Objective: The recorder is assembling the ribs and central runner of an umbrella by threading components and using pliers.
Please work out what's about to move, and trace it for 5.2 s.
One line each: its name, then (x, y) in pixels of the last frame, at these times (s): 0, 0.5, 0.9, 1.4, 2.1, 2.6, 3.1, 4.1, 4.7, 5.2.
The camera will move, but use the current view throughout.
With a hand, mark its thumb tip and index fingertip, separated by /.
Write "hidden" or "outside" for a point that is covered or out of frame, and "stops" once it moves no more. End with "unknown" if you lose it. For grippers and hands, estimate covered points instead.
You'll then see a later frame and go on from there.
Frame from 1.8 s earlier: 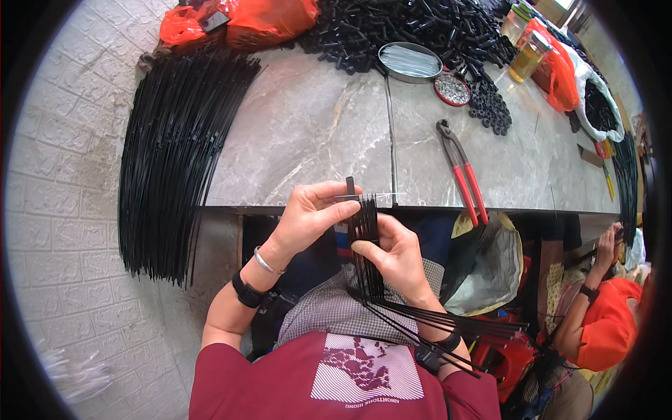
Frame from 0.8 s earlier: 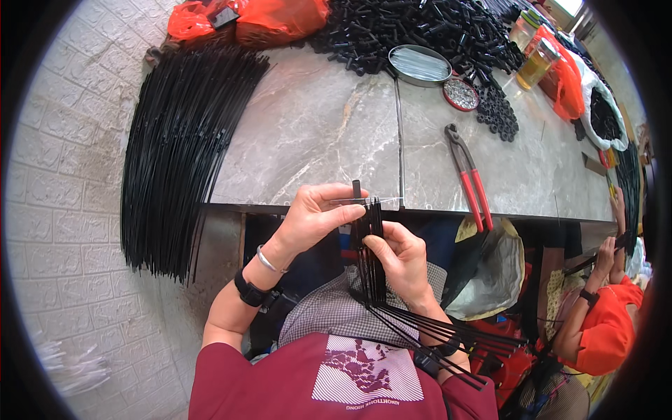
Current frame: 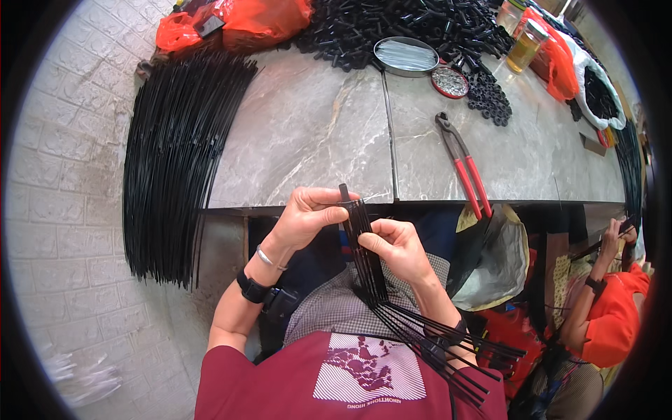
black umbrella rib assembly: (369, 265) (365, 260) (379, 272) (363, 270) (371, 273) (371, 276) (371, 280) (378, 219) (356, 236) (349, 233)
left hand: (344, 215)/(354, 198) (346, 213)/(356, 194) (369, 210)/(376, 200) (336, 225)/(348, 210) (338, 215)/(350, 197) (335, 219)/(349, 209) (337, 229)/(350, 219) (379, 198)/(378, 159) (330, 206)/(363, 179) (346, 194)/(365, 181)
right hand: (361, 237)/(356, 234) (362, 234)/(357, 233) (382, 239)/(379, 240) (356, 247)/(353, 245) (362, 240)/(352, 239) (357, 242)/(351, 244) (359, 250)/(351, 246) (385, 219)/(374, 206) (361, 236)/(351, 220) (355, 232)/(350, 217)

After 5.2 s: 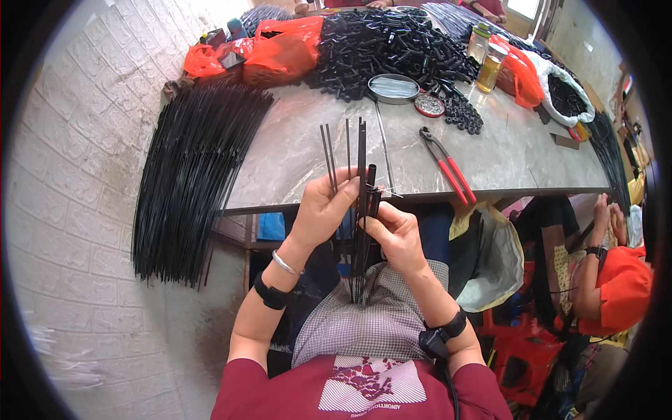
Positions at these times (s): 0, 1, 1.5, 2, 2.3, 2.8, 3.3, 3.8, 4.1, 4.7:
black umbrella rib assembly: (357, 218) (347, 222) (347, 223) (345, 223) (345, 218) (340, 219) stops
left hand: (354, 179)/(368, 172) (360, 209)/(356, 183) (357, 215)/(361, 191) (355, 217)/(358, 191) (355, 204)/(357, 171) (347, 215)/(352, 180) (335, 205)/(339, 177) (330, 201)/(336, 175) (332, 198)/(337, 171) (333, 200)/(339, 177)
right hand: (362, 221)/(356, 209) (352, 229)/(344, 212) (359, 230)/(357, 219) (353, 225)/(353, 221) (357, 220)/(357, 214) (355, 220)/(352, 216) (350, 214)/(363, 211) stops

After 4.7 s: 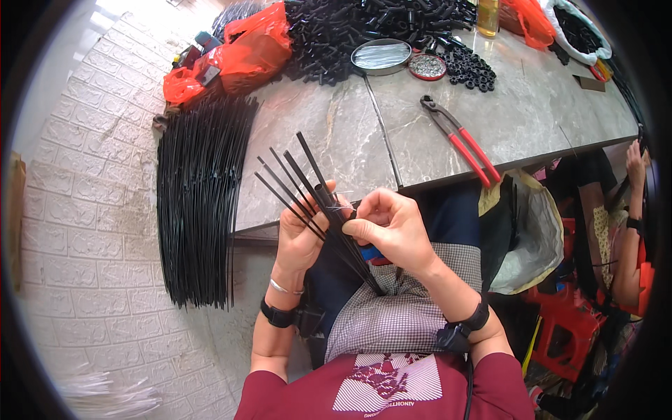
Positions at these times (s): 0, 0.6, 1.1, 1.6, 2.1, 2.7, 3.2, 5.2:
black umbrella rib assembly: (338, 226) (335, 223) (349, 212) (294, 231) (293, 228) (313, 212) (304, 206) (323, 196)
red-handled pliers: (459, 136) (459, 136) (459, 136) (459, 136) (459, 136) (459, 136) (459, 136) (384, 248)
left hand: (327, 213)/(330, 184) (324, 217)/(320, 182) (342, 208)/(353, 173) (265, 264)/(311, 185) (259, 264)/(300, 197) (283, 234)/(336, 165) (311, 233)/(333, 177) (306, 204)/(348, 179)
right hand: (348, 225)/(353, 220) (346, 224)/(343, 217) (370, 229)/(358, 258) (321, 247)/(312, 249) (342, 240)/(345, 204) (333, 228)/(329, 194) (350, 217)/(357, 185) (390, 287)/(395, 258)

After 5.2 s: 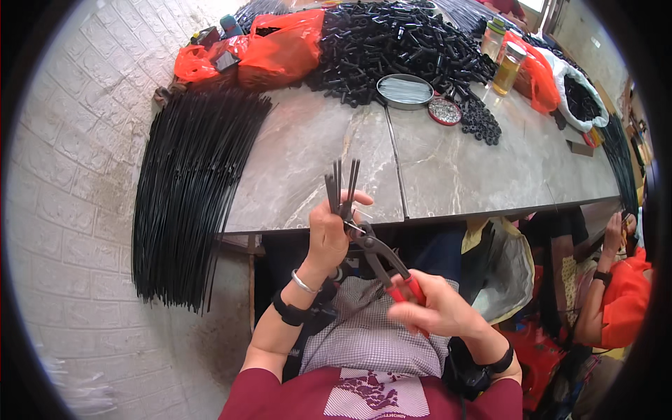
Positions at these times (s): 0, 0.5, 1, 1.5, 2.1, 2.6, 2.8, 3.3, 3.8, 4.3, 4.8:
black umbrella rib assembly: (343, 212) (348, 214) (351, 211) (356, 217) (359, 218) (356, 223) (356, 224) (361, 229) (360, 224) (370, 226) (332, 218)
red-handled pliers: (388, 271) (395, 269) (397, 265) (397, 269) (401, 268) (398, 271) (399, 265) (400, 267) (413, 278) (414, 279) (424, 215)
left hand: (334, 218)/(365, 201) (338, 228)/(368, 205) (340, 222)/(371, 208) (344, 233)/(375, 210) (347, 234)/(376, 217) (332, 233)/(374, 232) (334, 235)/(375, 228) (352, 242)/(380, 230) (339, 230)/(382, 226) (359, 237)/(384, 235) (321, 229)/(359, 204)
right hand: (393, 309)/(397, 282) (399, 303)/(404, 283) (404, 295)/(404, 270) (400, 306)/(408, 287) (401, 305)/(414, 278) (411, 312)/(397, 281) (412, 297)/(414, 256) (410, 297)/(411, 279) (430, 296)/(419, 303) (427, 301)/(425, 307) (434, 249)/(440, 227)

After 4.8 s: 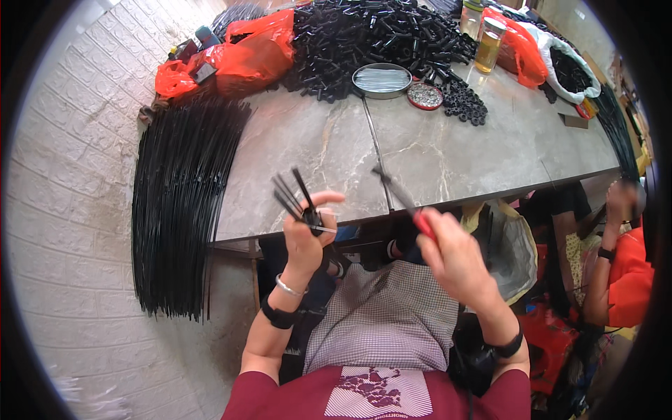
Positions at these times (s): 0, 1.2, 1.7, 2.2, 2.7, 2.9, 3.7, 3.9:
black umbrella rib assembly: (311, 217) (362, 217) (361, 212) (356, 198) (352, 201) (353, 200) (348, 208) (346, 217)
red-handled pliers: (408, 205) (435, 157) stops
left hand: (296, 230)/(341, 200) (363, 198)/(353, 168) (359, 208)/(350, 197) (349, 201)/(342, 193) (349, 205)/(341, 200) (349, 205)/(342, 202) (350, 194)/(337, 171) (348, 201)/(333, 175)
right hand: (423, 239)/(428, 216) (374, 249)/(367, 221) (362, 194)/(340, 170) (355, 184)/(329, 161) (391, 53)/(382, 46) (387, 52)/(376, 47) (372, 162)/(360, 141) (364, 155)/(357, 143)

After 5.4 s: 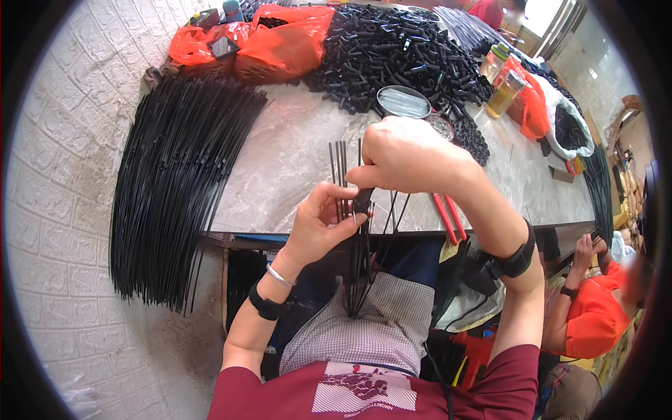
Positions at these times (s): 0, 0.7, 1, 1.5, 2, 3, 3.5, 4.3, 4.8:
black umbrella rib assembly: (359, 233) (363, 233) (377, 241) (373, 235) (371, 240) (387, 235) stops
black plastic umbrella runner: (364, 195) (361, 187) (369, 194) (372, 179) (371, 188) (378, 193) (379, 187) (370, 187) (369, 192)
left hand: (359, 218)/(354, 194) (357, 217)/(352, 197) (361, 224)/(359, 202) (367, 214)/(363, 188) (368, 222)/(366, 189) (379, 223)/(385, 199) (381, 215)/(385, 193) (370, 215)/(371, 191) (370, 218)/(373, 192)
right hand: (361, 170)/(391, 167) (433, 163)/(452, 117) (390, 243)/(385, 195) (377, 226)/(372, 215) (377, 232)/(377, 224) (392, 225)/(393, 216) (393, 223)/(393, 215) (386, 220)/(386, 213) (384, 226)/(384, 218)

